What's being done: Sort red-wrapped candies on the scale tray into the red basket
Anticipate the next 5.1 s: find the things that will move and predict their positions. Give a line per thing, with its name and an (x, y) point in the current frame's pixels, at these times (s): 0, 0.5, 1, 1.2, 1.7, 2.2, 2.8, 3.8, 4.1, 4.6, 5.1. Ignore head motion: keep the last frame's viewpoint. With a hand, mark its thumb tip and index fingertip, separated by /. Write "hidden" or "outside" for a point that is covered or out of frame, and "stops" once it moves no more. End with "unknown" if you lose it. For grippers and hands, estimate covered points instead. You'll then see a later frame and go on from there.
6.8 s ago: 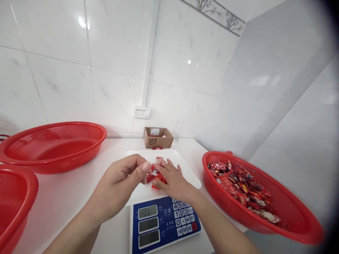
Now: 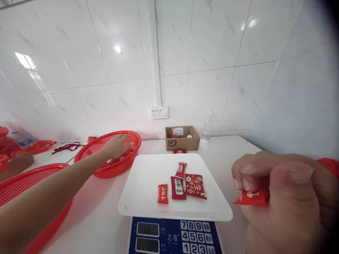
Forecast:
large dark red floral candy packet: (195, 186) (195, 186) (204, 196) (206, 197) (177, 154) (130, 139) hidden hidden hidden hidden hidden
orange-red candy with gold lettering: hidden hidden (249, 196) (250, 197) (251, 195) (250, 195) (251, 196) (250, 197) (224, 189) (182, 182) (159, 184)
left hand: (134, 144)/(133, 139) (204, 217)/(199, 173) (206, 203)/(201, 191) (204, 199)/(197, 192) (173, 159)/(171, 158) (132, 144)/(131, 140) (146, 154)/(145, 149) (135, 149)/(137, 143) (153, 156)/(155, 152) (180, 186)/(187, 192) (160, 179)/(164, 199)

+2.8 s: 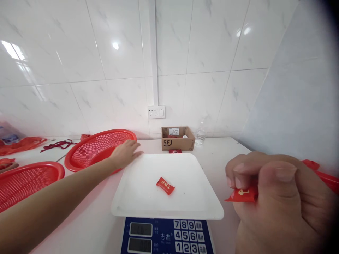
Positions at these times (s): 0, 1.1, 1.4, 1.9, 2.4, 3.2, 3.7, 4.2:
orange-red candy with gold lettering: (243, 195) (242, 196) (218, 189) (177, 181) (153, 184) (156, 186) (154, 180) (155, 183)
left hand: (142, 153)/(140, 148) (130, 148)/(132, 142) (149, 155)/(150, 151) (175, 185)/(181, 192) (155, 179)/(158, 199) (155, 180)/(152, 202) (150, 173)/(156, 197) (155, 177)/(158, 198)
right hand: (260, 158)/(235, 176) (261, 158)/(233, 178) (226, 156)/(210, 173) (179, 164)/(173, 166) (146, 193)/(163, 202) (146, 193)/(169, 215) (145, 190)/(157, 204) (147, 193)/(163, 205)

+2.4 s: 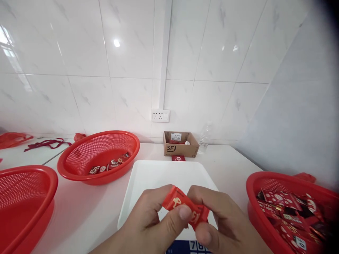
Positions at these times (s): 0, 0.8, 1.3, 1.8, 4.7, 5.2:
orange-red candy with gold lettering: (185, 207) (192, 212) (186, 203) (184, 205) (197, 227) (185, 204)
left hand: (191, 203)/(190, 226) (200, 210)/(187, 232) (186, 196)/(189, 224) (193, 202)/(192, 226) (201, 243)/(210, 221) (194, 219)/(182, 216)
right hand: (191, 227)/(195, 230) (188, 225)/(209, 249) (182, 220)/(190, 234) (176, 218)/(192, 232) unknown

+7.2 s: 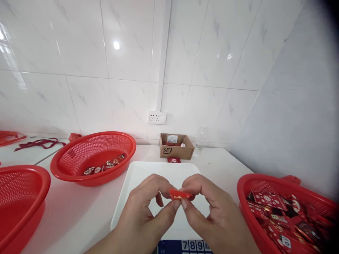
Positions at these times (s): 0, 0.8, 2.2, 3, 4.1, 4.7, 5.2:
orange-red candy with gold lettering: (181, 195) (171, 188) (175, 188) (195, 199) (185, 219) (185, 213) (185, 208)
left hand: (175, 197)/(178, 204) (178, 190)/(177, 196) (179, 191)/(175, 186) (185, 205)/(180, 201) outside/(197, 193) (199, 252)/(197, 195) (188, 233)/(181, 220)
right hand: (187, 197)/(183, 201) (175, 194)/(180, 208) (177, 193)/(184, 205) (176, 204)/(191, 223) (171, 231)/(166, 248) unknown

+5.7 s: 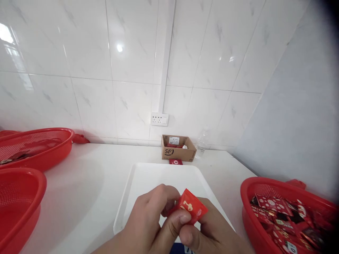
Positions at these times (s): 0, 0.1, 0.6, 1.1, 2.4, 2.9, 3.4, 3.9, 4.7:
orange-red candy with gold lettering: (191, 207) (190, 207) (184, 199) (188, 205) (201, 208) (195, 216) (188, 220) (190, 235) (179, 223)
left hand: (186, 207)/(181, 214) (185, 204)/(178, 216) (188, 200)/(184, 225) (190, 204)/(177, 229) (208, 249)/(185, 208) outside/(197, 196) outside/(206, 198) outside/(210, 230) outside/(202, 228)

